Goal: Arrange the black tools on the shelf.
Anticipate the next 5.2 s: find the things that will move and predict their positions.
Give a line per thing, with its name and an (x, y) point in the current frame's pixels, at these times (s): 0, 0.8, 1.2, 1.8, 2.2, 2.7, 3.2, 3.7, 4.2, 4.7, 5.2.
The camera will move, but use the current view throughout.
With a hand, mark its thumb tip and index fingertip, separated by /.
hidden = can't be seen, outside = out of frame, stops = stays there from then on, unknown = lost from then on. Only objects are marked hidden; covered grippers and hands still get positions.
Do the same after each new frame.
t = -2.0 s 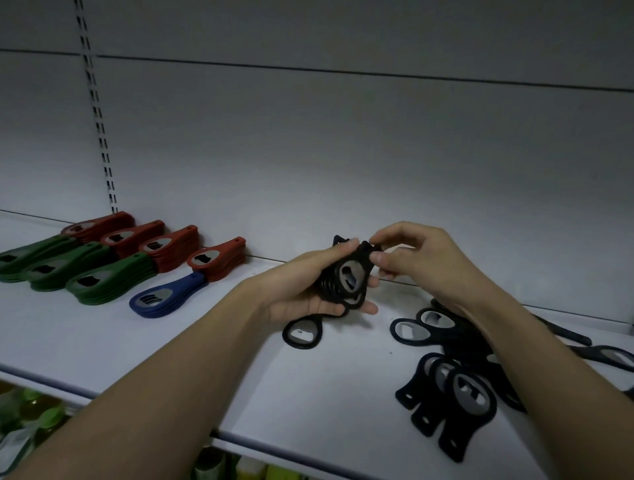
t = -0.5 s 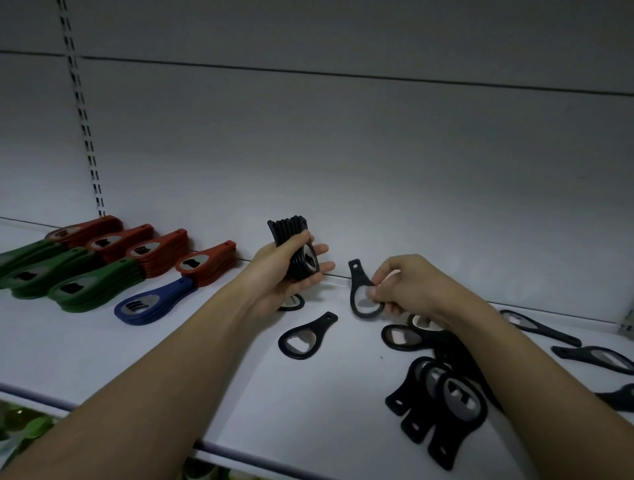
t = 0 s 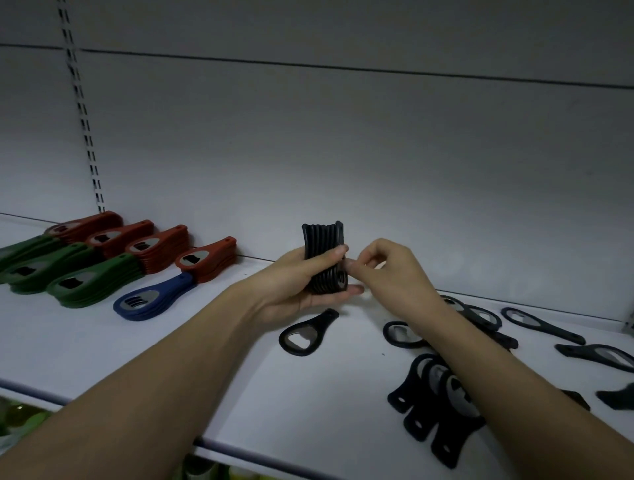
stack of black bottle openers: (325, 257) (291, 238) (299, 250) (323, 259) (311, 250) (321, 252) (332, 258) (243, 258) outside outside outside
stack of black bottle openers: hidden hidden hidden hidden hidden hidden hidden (302, 272) (186, 315) stops
black bottle opener: (308, 334) (305, 332) (342, 303) hidden hidden hidden hidden hidden hidden hidden hidden
black bottle opener: (406, 335) (406, 335) (406, 335) (406, 335) (411, 334) (386, 318) stops
left hand: (345, 247)/(353, 253) (308, 224)/(313, 227) (318, 235)/(324, 243) (347, 275)/(354, 257) (336, 258)/(341, 242) (342, 262)/(353, 258) (349, 280)/(357, 263) (278, 285)/(279, 262) outside outside outside
right hand: (346, 257)/(356, 265) (328, 319)/(326, 316) (363, 276)/(356, 273) (361, 248)/(363, 235) (402, 342)/(396, 324) (363, 267)/(358, 268) (347, 260)/(344, 258) (285, 260)/(283, 260) (168, 293)/(186, 287) (181, 317)/(206, 312) (182, 310)/(207, 309)

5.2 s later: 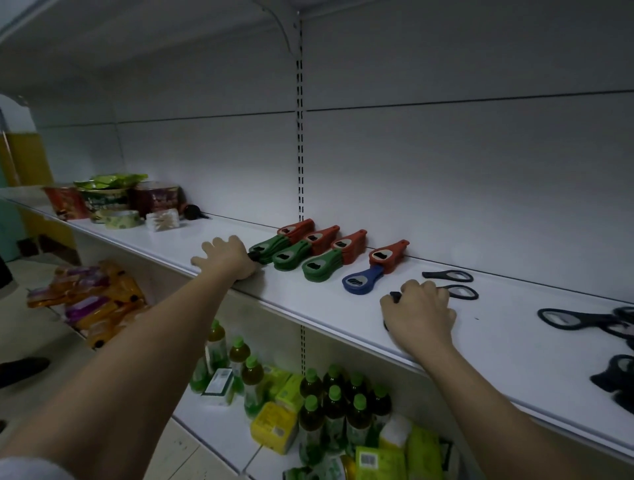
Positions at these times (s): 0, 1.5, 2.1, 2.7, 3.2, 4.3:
stack of black bottle openers: (254, 257) (280, 262) (280, 262) (280, 262) hidden hidden
stack of black bottle openers: (394, 298) (456, 255) (433, 256) (453, 247) (627, 270) (608, 267)
black bottle opener: (458, 292) (491, 240) hidden hidden hidden hidden
black bottle opener: (449, 275) hidden (466, 278) (523, 239) hidden hidden
left hand: (260, 261)/(232, 250) (477, 230)/(485, 249) (461, 254)/(452, 251) (466, 230)/(468, 236) outside (632, 261)/outside
right hand: (394, 290)/(404, 292) (497, 247)/(499, 248) (476, 288)/(473, 291) (538, 246)/(538, 254) outside outside

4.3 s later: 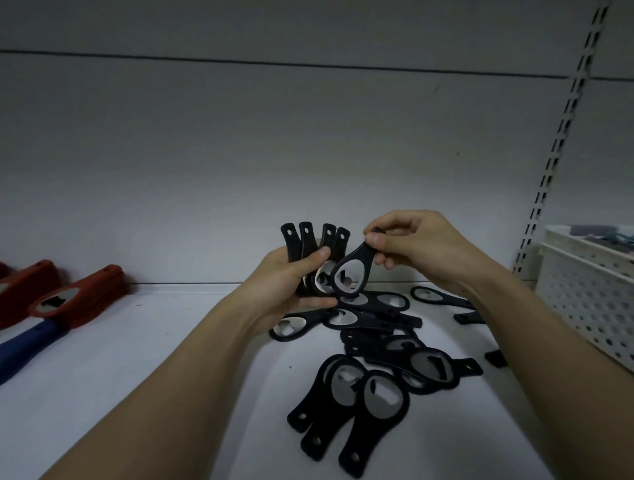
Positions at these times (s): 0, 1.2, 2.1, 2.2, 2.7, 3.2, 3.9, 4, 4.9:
stack of black bottle openers: (316, 258) (292, 256) (278, 246) (286, 250) (309, 262) (327, 260) (341, 264) (340, 265) (186, 272)
black bottle opener: (365, 302) (361, 279) hidden hidden hidden hidden hidden hidden hidden
black bottle opener: (353, 319) (353, 319) (349, 317) (349, 317) (344, 260) hidden hidden hidden hidden
left hand: (330, 249)/(339, 246) (305, 247)/(313, 245) (310, 245)/(305, 233) (320, 251)/(313, 240) (329, 235)/(340, 251) (364, 283)/(361, 263) (361, 289)/(360, 272) (362, 293)/(359, 276) (205, 303)/(201, 281)
right hand: (367, 241)/(364, 236) (375, 259)/(371, 256) (357, 327)/(366, 315) (358, 327)/(367, 314) (358, 242)/(351, 242) (339, 235)/(334, 237) (333, 238)/(324, 208) (326, 243)/(317, 220) (264, 236)/(252, 250)

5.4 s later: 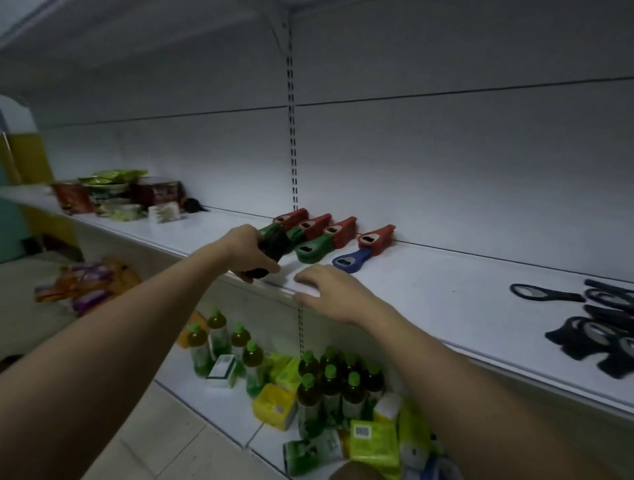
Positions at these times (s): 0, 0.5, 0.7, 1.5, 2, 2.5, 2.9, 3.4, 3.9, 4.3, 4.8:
stack of black bottle openers: (270, 250) (256, 257) (259, 257) hidden hidden hidden hidden hidden hidden hidden hidden
stack of black bottle openers: hidden hidden hidden hidden hidden hidden (543, 271) (533, 271) (530, 255) (494, 244) (504, 236)
black bottle opener: (544, 293) (544, 293) (544, 293) (544, 293) (526, 292) (481, 262) (507, 267) stops
black bottle opener: hidden hidden hidden hidden hidden hidden hidden hidden (563, 277) (535, 269) (553, 242)
black bottle opener: (631, 356) (631, 356) (631, 356) (631, 356) (624, 361) (496, 303) (503, 299) stops
black bottle opener: hidden hidden hidden hidden hidden (592, 333) (544, 340) stops
black bottle opener: hidden hidden hidden hidden hidden outside (601, 355) stops
black bottle opener: hidden hidden hidden hidden hidden (615, 327) (569, 324) stops
left hand: (278, 268)/(268, 257) (262, 273)/(251, 259) (264, 272)/(253, 259) (318, 218)/(307, 216) outside (576, 309)/(554, 285) (527, 251)/(530, 254) (523, 229)/(531, 230) (530, 230)/(534, 230) (494, 224)/(499, 220) (518, 226)/(512, 209)
right hand: (292, 291)/(294, 278) (300, 288)/(298, 280) (301, 288)/(297, 280) (336, 270)/(325, 243) outside (602, 293)/(598, 289) (541, 260)/(541, 267) (546, 265)/(539, 273) (567, 248)/(563, 249) (542, 271)/(541, 262) (563, 250)/(558, 254)

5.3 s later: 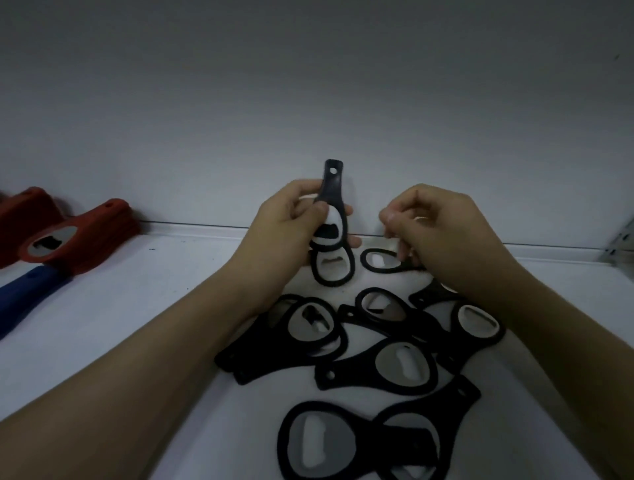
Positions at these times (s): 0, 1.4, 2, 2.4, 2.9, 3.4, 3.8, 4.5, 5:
stack of black bottle openers: (331, 233) (358, 243) (298, 207) (327, 239) (322, 230) (313, 228) (293, 205) (308, 214) (265, 177)
black bottle opener: (304, 262) (304, 262) (304, 262) (304, 262) (304, 262) (304, 262) (304, 262) (290, 256) (280, 252)
black bottle opener: (387, 260) (353, 215) hidden hidden hidden hidden hidden hidden hidden
black bottle opener: (392, 311) hidden (387, 316) (393, 259) (370, 222) hidden hidden hidden hidden
left hand: (321, 205)/(336, 189) (372, 244)/(378, 205) (330, 215)/(337, 194) (375, 216)/(379, 234) (364, 226)/(372, 218) (338, 208)/(351, 217) (329, 208)/(332, 204) (327, 191)/(342, 202) (277, 154)/(291, 158)
right hand: (382, 213)/(384, 221) (358, 225)/(362, 164) (370, 333)/(377, 299) (362, 244)/(363, 239) (394, 198)/(394, 190) (365, 227)/(368, 226) (346, 327)/(351, 309) (379, 202)/(365, 197) (297, 266)/(307, 255)

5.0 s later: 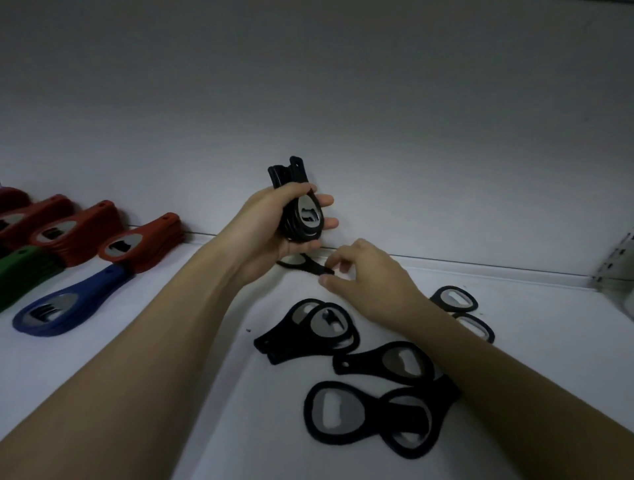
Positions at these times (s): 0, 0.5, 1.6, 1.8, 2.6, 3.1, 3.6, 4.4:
stack of black bottle openers: (297, 202) (299, 217) (298, 213) (296, 216) (353, 240) (363, 250) (369, 238) (194, 281)
black bottle opener: (305, 263) (352, 251) hidden hidden hidden hidden hidden hidden
black bottle opener: (313, 330) (313, 330) (331, 299) (376, 242) (366, 235) hidden hidden hidden
left hand: (309, 184)/(319, 188) (316, 201)/(321, 206) (331, 211)/(328, 209) (324, 205)/(324, 207) (388, 237)/(402, 231) (391, 289)/(389, 273) (376, 279)/(379, 257) (202, 327)/(205, 282)
right hand: (318, 276)/(325, 268) (387, 211)/(378, 224) (307, 311)/(317, 297) (370, 226)/(368, 224) (379, 213)/(376, 216) (369, 216)/(361, 203) (372, 217)/(365, 179) (196, 360)/(162, 219)

